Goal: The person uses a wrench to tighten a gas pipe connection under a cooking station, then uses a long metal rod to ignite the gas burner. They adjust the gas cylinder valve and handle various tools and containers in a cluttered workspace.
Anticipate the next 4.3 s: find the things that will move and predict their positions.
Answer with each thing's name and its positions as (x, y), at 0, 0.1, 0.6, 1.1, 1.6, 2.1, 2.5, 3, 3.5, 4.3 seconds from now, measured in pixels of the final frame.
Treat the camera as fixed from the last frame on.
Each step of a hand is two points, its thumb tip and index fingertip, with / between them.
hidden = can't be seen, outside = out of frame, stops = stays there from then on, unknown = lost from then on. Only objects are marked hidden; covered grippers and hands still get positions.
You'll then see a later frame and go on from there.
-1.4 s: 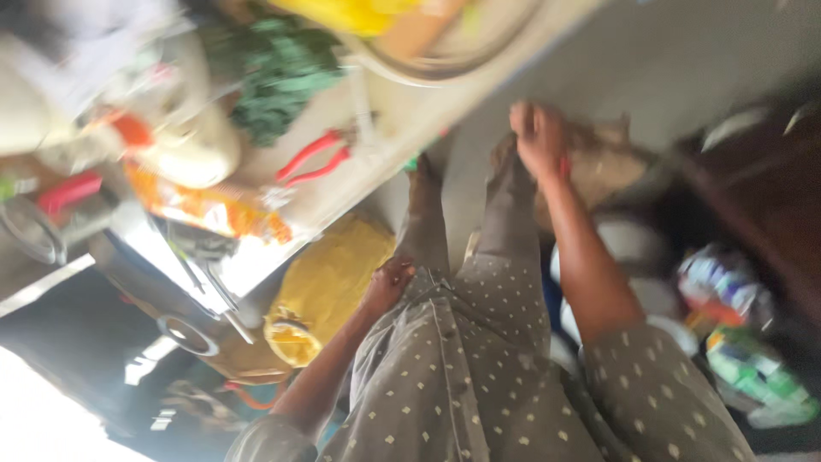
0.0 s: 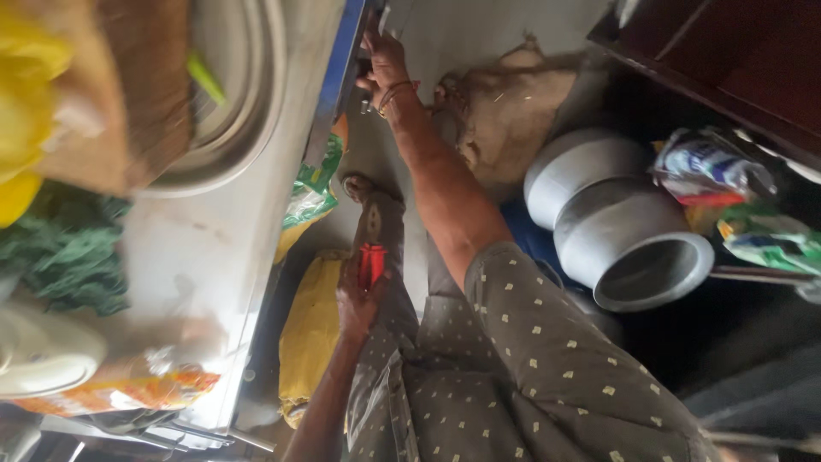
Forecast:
red-handled pliers: (371, 261) (370, 269) (412, 159) outside outside outside outside outside outside hidden
small wooden drawer: (361, 58) (363, 81) (423, 124) (382, 9) (382, 9) (382, 9) (382, 9) (382, 9) (382, 9) hidden
long metal rod: hidden hidden hidden hidden outside outside (127, 429) (166, 405) (334, 326) (358, 338)
steel wrench: hidden hidden hidden hidden (81, 429) (62, 414) (34, 384) (247, 337) (411, 64) hidden
left hand: (388, 274)/(363, 253) (387, 278)/(361, 257) (422, 183)/(402, 150) (414, 232)/(404, 216) (179, 383)/(167, 381) (66, 377)/(47, 377) outside outside (307, 438)/(295, 427) (338, 450)/(326, 440)
right hand: (374, 21)/(366, 34) (375, 36)/(368, 61) (460, 117)/(470, 105) (433, 155)/(427, 142) (250, 326)/(243, 314) (75, 382)/(41, 375) (91, 361)/(62, 358) (296, 330)/(273, 314) (422, 44)/(420, 44) (368, 184)/(376, 179)

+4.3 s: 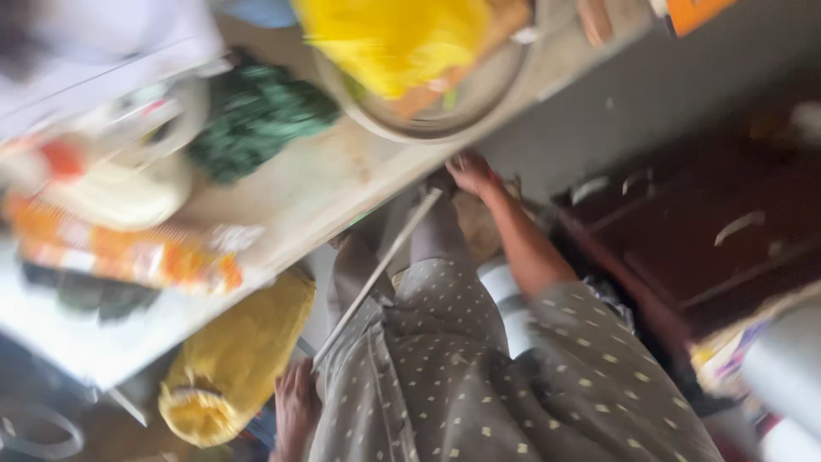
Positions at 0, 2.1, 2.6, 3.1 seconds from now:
long metal rod: (376, 276) hidden (161, 344) (161, 344)
orange printed pack of paper cups: (126, 249) (168, 356) (433, 140) outside
left hand: (313, 375)/(309, 360) (266, 422)/(229, 420) (357, 443)/(321, 387) (329, 317)/(307, 282)
right hand: (445, 156)/(446, 158) (285, 405)/(255, 369) (634, 364)/(580, 298) outside

